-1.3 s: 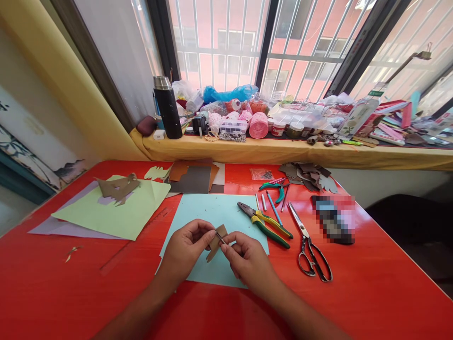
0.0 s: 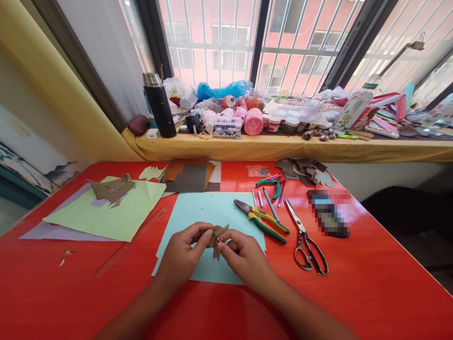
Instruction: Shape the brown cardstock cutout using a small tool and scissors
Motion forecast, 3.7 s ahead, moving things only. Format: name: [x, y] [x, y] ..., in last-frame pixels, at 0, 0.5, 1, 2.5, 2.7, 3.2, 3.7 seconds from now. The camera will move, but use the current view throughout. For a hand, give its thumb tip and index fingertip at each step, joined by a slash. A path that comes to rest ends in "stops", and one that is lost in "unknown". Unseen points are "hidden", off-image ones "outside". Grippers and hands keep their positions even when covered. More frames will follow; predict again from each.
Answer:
small brown cardstock cutout: [219, 237] [221, 237] [220, 231] [215, 230] [212, 224] [210, 231] [211, 232]
thin metal shaping tool: [218, 240] [218, 240] [217, 235] [215, 230] stops
left hand: [211, 231]/[216, 233] [211, 236]/[217, 240] [214, 232]/[217, 227] [212, 230]/[211, 215] [209, 226]/[211, 223] [206, 225]/[208, 224] [207, 227]/[209, 230]
right hand: [217, 242]/[216, 252] [216, 242]/[217, 252] [221, 236]/[217, 249] [220, 236]/[218, 245] [220, 236]/[218, 244] [220, 235]/[219, 241] [220, 235]/[215, 248]

